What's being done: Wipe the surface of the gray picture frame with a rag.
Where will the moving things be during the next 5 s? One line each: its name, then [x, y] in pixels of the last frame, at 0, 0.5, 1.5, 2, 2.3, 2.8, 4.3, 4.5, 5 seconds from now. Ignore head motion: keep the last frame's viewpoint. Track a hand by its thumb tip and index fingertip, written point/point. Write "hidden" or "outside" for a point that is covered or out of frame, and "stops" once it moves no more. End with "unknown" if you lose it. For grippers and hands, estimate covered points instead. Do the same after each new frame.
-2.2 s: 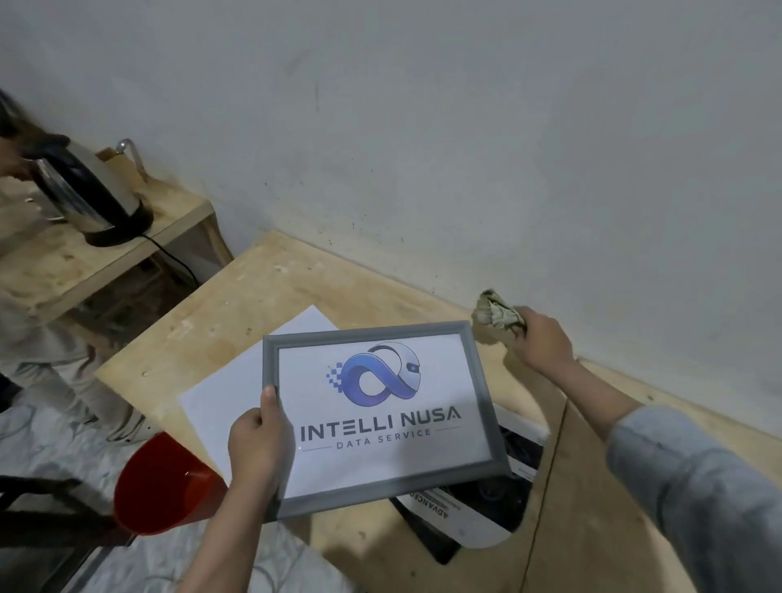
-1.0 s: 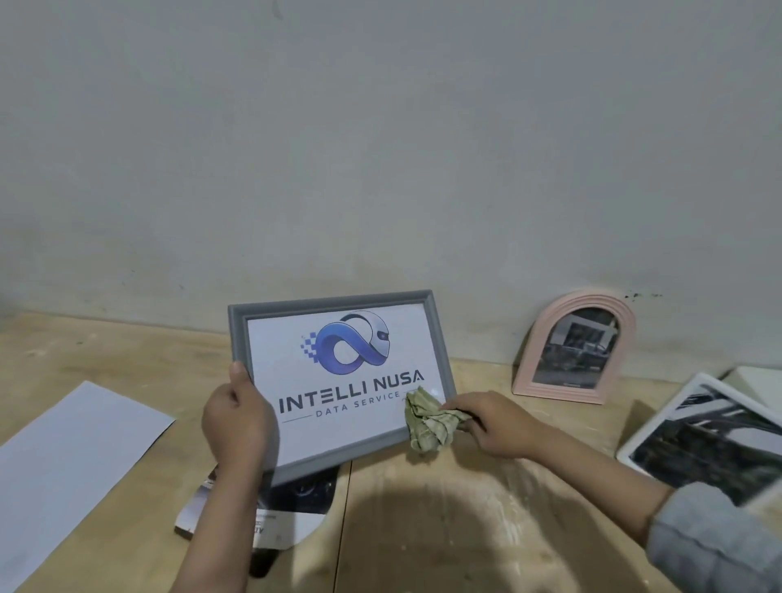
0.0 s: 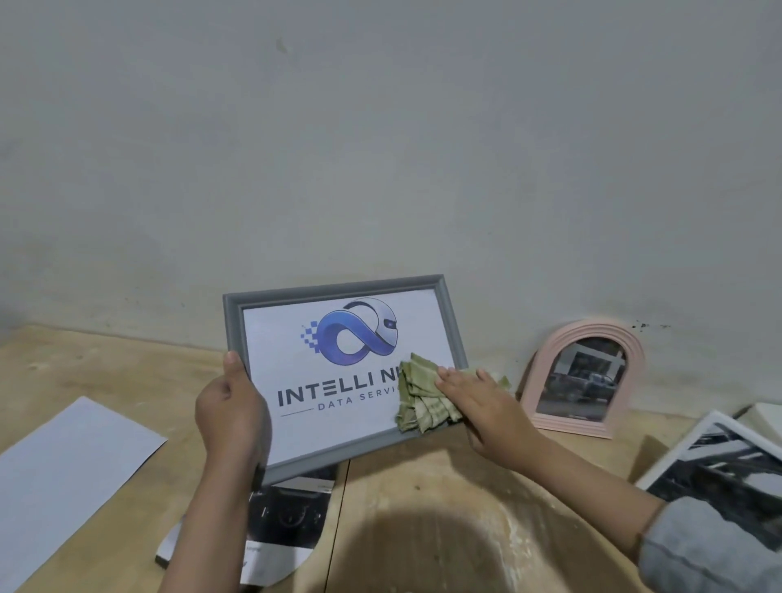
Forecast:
gray picture frame: [346, 375] [357, 374] [333, 371] [376, 385] [369, 383] [343, 379] [387, 400] [399, 401] [422, 408]
green checked rag: [424, 395] [420, 395] [394, 438] [390, 308] [372, 360] [388, 463] [391, 490] [402, 432] [397, 399]
left hand: [228, 352]/[244, 398] [238, 344]/[244, 390] [210, 359]/[225, 408] [252, 350]/[255, 401] [242, 352]/[256, 398] [225, 358]/[229, 406] [269, 372]/[276, 422] [288, 367]/[295, 416] [305, 370]/[308, 418]
right hand: [477, 414]/[441, 378] [462, 378]/[435, 375] [442, 430]/[402, 419] [438, 322]/[406, 287] [421, 375]/[382, 336] [445, 446]/[390, 435] [423, 464]/[388, 467] [449, 409]/[403, 403] [450, 417]/[395, 379]

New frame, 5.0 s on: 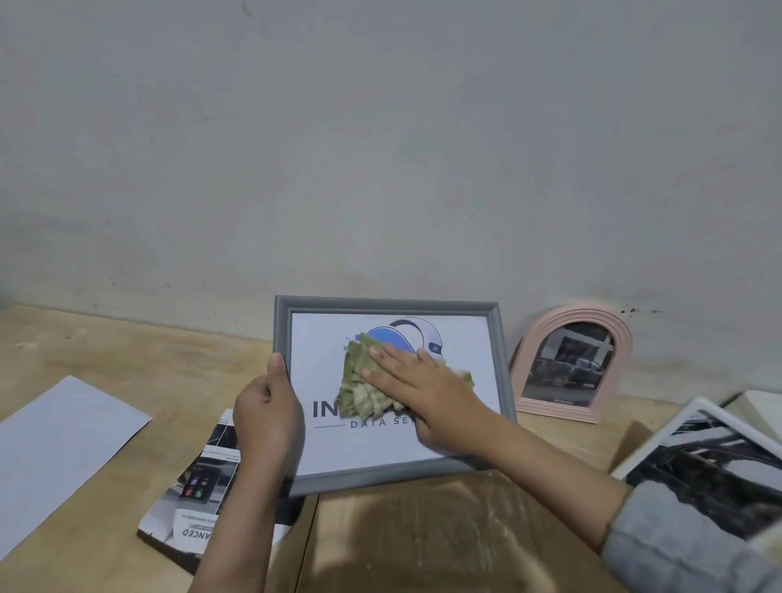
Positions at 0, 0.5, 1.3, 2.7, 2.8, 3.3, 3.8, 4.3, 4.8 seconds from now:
gray picture frame: [393, 393] [380, 380] [437, 396] [432, 421] [425, 412] [394, 383] [363, 366] [334, 358] [409, 393]
green checked rag: [370, 383] [391, 481] [352, 366] [329, 381] [331, 401] [333, 490] [409, 441] [480, 379] [346, 284]
left hand: [273, 353]/[275, 402] [269, 344]/[274, 392] [313, 338]/[340, 375] [294, 360]/[319, 401] [294, 358]/[328, 384] [269, 347]/[274, 392] [242, 334]/[262, 373] [208, 338]/[231, 382] [295, 344]/[306, 394]
right hand: [425, 401]/[368, 363] [433, 447]/[381, 451] [400, 393]/[347, 347] [381, 399]/[327, 350] [382, 415]/[323, 372] [396, 469]/[327, 459] [450, 425]/[408, 421] [511, 401]/[485, 379] [398, 292]/[350, 268]

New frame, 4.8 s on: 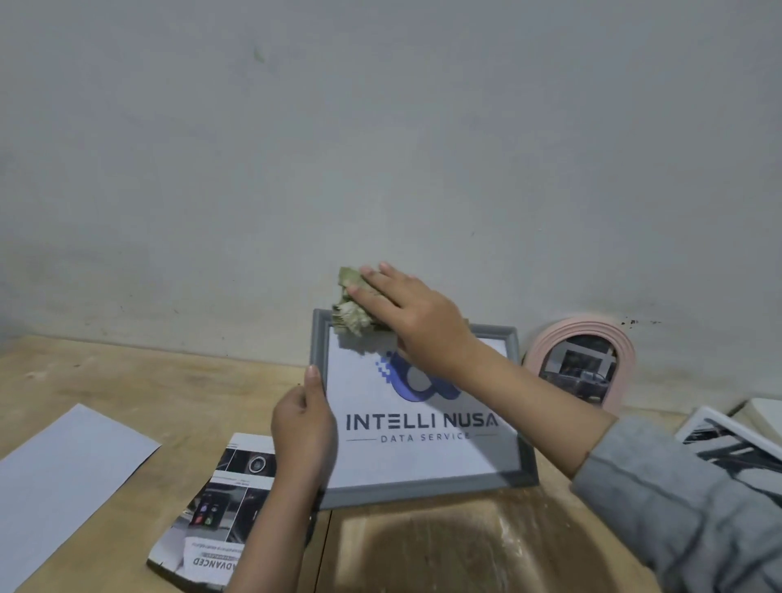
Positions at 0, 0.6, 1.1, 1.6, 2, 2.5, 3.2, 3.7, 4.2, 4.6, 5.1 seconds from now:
gray picture frame: [419, 408] [431, 407] [393, 396] [383, 389] [365, 384] [342, 382] [393, 403] [436, 443] [473, 424] [472, 401] [433, 386]
green checked rag: [356, 304] [381, 322] [468, 313] [467, 326] [462, 366] [469, 414] [410, 302] [368, 330] [408, 299] [368, 333] [325, 416]
left hand: [307, 364]/[318, 413] [312, 364]/[323, 409] [275, 359]/[280, 406] [264, 360]/[271, 407] [252, 364]/[264, 411] [233, 373]/[252, 420] [287, 371]/[300, 416] [335, 372]/[332, 419] [386, 467]/[383, 410] [380, 452]/[388, 410] [309, 425]/[352, 398]
right hand: [405, 311]/[358, 288] [415, 313]/[381, 306] [500, 306]/[474, 298] [504, 351]/[476, 324] [514, 403]/[467, 367] [498, 418]/[463, 406] [451, 332]/[415, 287] [398, 341]/[360, 311] [434, 310]/[400, 281] [411, 362]/[370, 321] [383, 434]/[320, 408]

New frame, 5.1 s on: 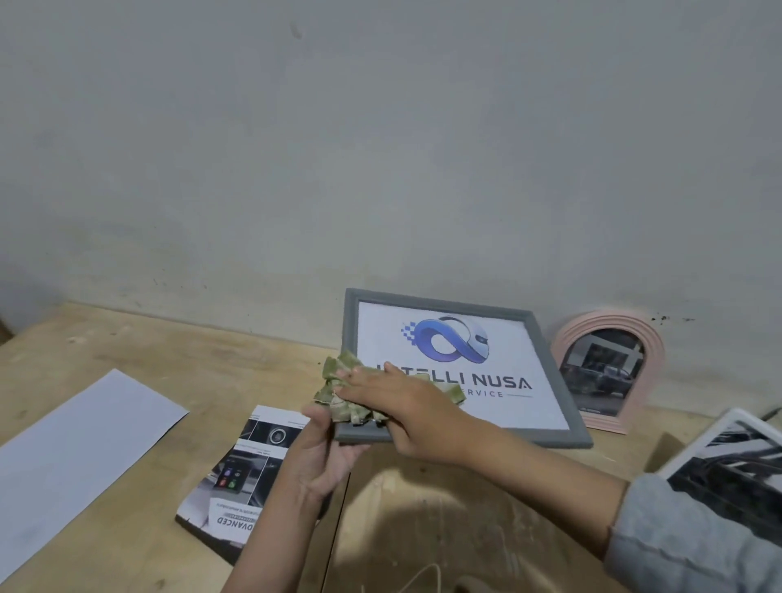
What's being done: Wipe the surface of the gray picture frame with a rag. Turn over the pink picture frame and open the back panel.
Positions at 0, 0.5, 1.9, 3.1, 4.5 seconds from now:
gray picture frame: [455, 368] [425, 374] [178, 439] [435, 359] [426, 353]
green checked rag: [347, 391] [354, 469] [312, 364] [321, 363] [321, 363]
pink arched picture frame: [604, 369] [604, 369] [604, 369] [604, 369] [651, 312]
left hand: [333, 397]/[374, 376] [343, 391]/[379, 403] [46, 494]/[69, 502] [355, 344]/[362, 357] [451, 364]/[432, 359]
right hand: [402, 413]/[342, 384] [404, 460]/[344, 465] [333, 379]/[304, 363] [517, 388]/[518, 356] [560, 388]/[577, 372]

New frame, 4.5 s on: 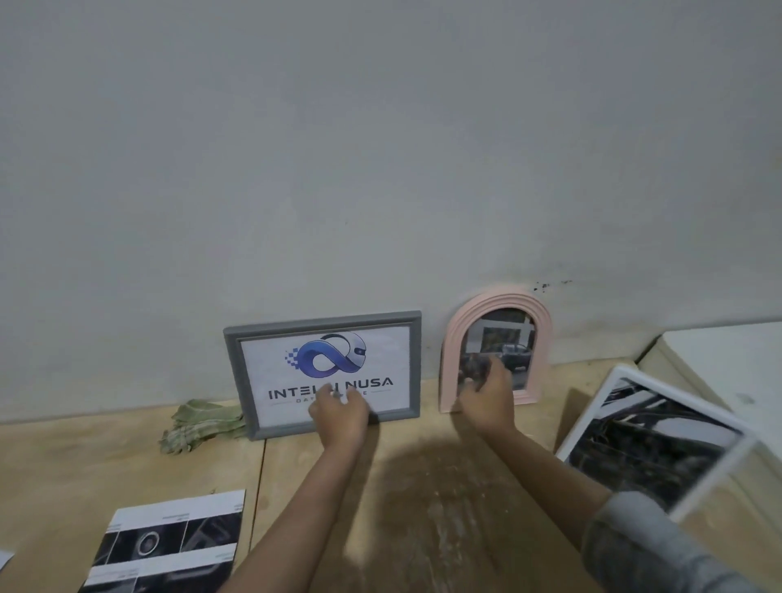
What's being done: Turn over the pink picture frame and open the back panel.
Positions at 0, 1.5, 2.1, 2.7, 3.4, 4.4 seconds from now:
pink arched picture frame: [496, 350] [472, 517] [415, 561] [406, 567] [378, 586] [352, 570]
brown arched back panel: hidden [465, 484] [412, 546] [406, 560] [381, 574] [510, 591]
left hand: [348, 389]/[329, 385] [380, 486]/[393, 487] [333, 590]/[345, 581] outside/[329, 547] outside/[295, 553] [475, 585]/[419, 536]
right hand: [467, 384]/[481, 361] [491, 546]/[484, 536] [461, 555]/[479, 526] [455, 563]/[475, 538] [437, 555]/[458, 534] outside/[595, 586]

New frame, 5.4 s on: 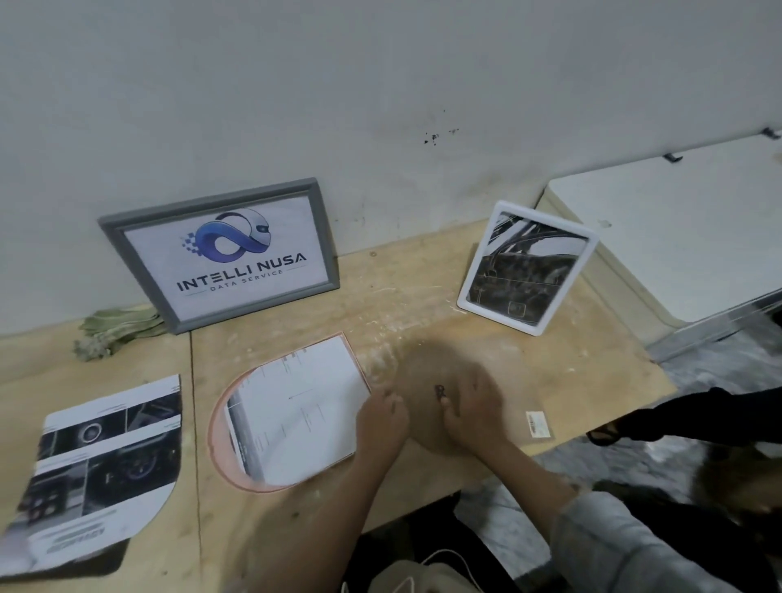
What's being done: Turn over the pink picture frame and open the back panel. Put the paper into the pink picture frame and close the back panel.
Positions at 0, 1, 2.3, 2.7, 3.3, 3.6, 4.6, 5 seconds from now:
white-backed paper insert: [297, 411] [298, 413] [306, 410] [303, 403] [111, 500] outside outside outside
left hand: [398, 399]/[396, 388] [276, 442]/[253, 438] [258, 412]/[234, 424] [238, 427]/[231, 411] [46, 570]/[43, 572] outside outside outside
right hand: [445, 399]/[460, 383] [334, 430]/[359, 379] [340, 437]/[354, 383] [344, 403]/[353, 373] [164, 424]/[165, 391] outside outside [98, 478]/[95, 441]

